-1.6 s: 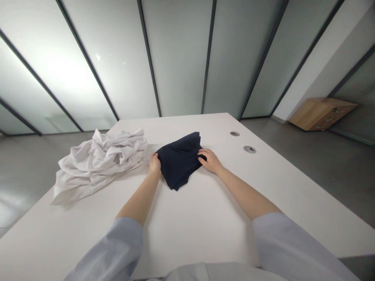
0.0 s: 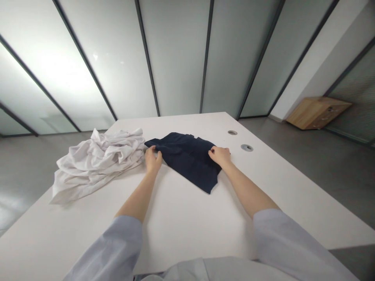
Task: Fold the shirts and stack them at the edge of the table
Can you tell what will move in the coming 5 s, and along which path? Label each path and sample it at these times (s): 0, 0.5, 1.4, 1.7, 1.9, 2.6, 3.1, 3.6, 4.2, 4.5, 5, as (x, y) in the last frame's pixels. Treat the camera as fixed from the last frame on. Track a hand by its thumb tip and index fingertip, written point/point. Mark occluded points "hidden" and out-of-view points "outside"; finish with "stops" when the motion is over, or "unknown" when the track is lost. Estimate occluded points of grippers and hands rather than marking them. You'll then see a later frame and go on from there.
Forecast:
navy short-sleeved shirt: (187, 158) (189, 158) (194, 156) (204, 152) (202, 153) (192, 164) (159, 126) (104, 146) (100, 154) stops
left hand: (160, 152)/(157, 147) (170, 158)/(160, 145) (170, 164)/(174, 155) (170, 157)/(168, 155) (178, 159)/(174, 165) (185, 171)/(185, 162) (147, 134)/(143, 123) (125, 150)/(115, 146) (171, 153)/(171, 149) (171, 159)/(171, 155) (175, 162)/(170, 152)
right hand: (209, 151)/(210, 152) (210, 150)/(208, 148) (209, 146)/(208, 148) (227, 144)/(232, 145) (214, 148)/(219, 145) (207, 145)/(203, 153) (215, 145)/(215, 149) (213, 147)/(212, 151) (211, 147)/(211, 150) (213, 149)/(212, 153) (200, 157)/(202, 149)

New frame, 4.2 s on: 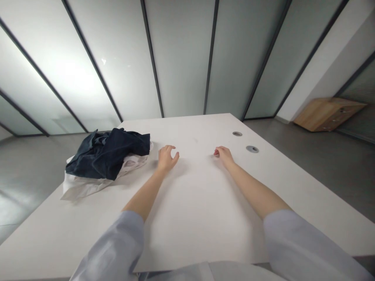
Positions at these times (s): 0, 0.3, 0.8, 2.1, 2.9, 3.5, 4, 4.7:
left hand: (176, 153)/(175, 149) (175, 159)/(175, 155) (179, 162)/(174, 153) unknown
right hand: (216, 148)/(215, 151) (218, 150)/(216, 154) (204, 158)/(206, 150) (199, 164)/(204, 153) unknown

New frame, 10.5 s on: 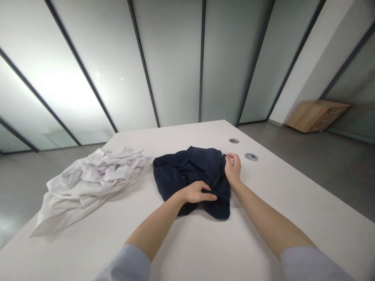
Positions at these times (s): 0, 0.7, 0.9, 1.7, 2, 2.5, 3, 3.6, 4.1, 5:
navy short-sleeved shirt: (192, 178) (192, 166) (189, 170) (190, 173) (190, 174) (187, 172) (191, 171) (190, 173) (190, 182) (193, 180)
left hand: (214, 196)/(208, 198) (189, 167)/(177, 168) (192, 165)/(181, 167) (174, 166)/(171, 163) (175, 172)/(171, 169) (167, 175)/(171, 167) (174, 171)/(175, 170) (173, 168)/(169, 172) (170, 170)/(168, 169) (172, 173)/(169, 167)
right hand: (226, 157)/(224, 154) (209, 168)/(213, 171) (199, 182)/(203, 186) (210, 167)/(212, 162) (211, 167)/(211, 162) (202, 173)/(203, 167) (208, 169)/(211, 163) (207, 168)/(210, 165) (207, 172)/(207, 165) (212, 167)/(216, 161)

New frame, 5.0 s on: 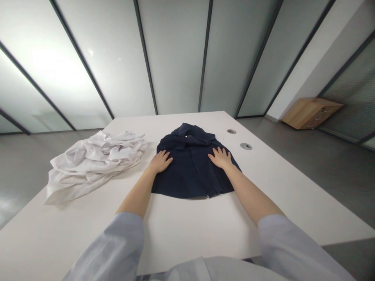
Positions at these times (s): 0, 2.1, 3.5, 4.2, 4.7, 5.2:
navy short-sleeved shirt: (191, 164) (187, 175) (189, 173) (193, 179) stops
right hand: (209, 154)/(213, 149) (224, 128)/(229, 124) (193, 127)/(194, 123) (197, 148)/(201, 142) (198, 153)/(202, 147) (213, 141)/(215, 136)

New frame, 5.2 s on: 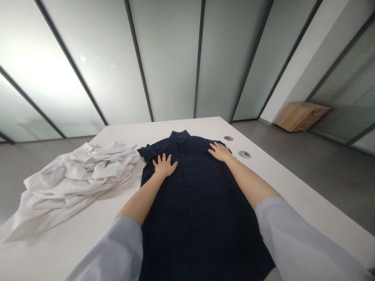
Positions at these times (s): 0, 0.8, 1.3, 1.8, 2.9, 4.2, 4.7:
left hand: (177, 162)/(170, 155) (177, 163)/(171, 154) (177, 162)/(172, 156) (177, 163)/(172, 157) (180, 163)/(172, 155) (156, 155)/(145, 155) (145, 158)/(138, 152)
right hand: (210, 149)/(212, 143) (222, 148)/(230, 146) (225, 141)/(226, 137) (202, 152)/(198, 149) (195, 158)/(197, 152) stops

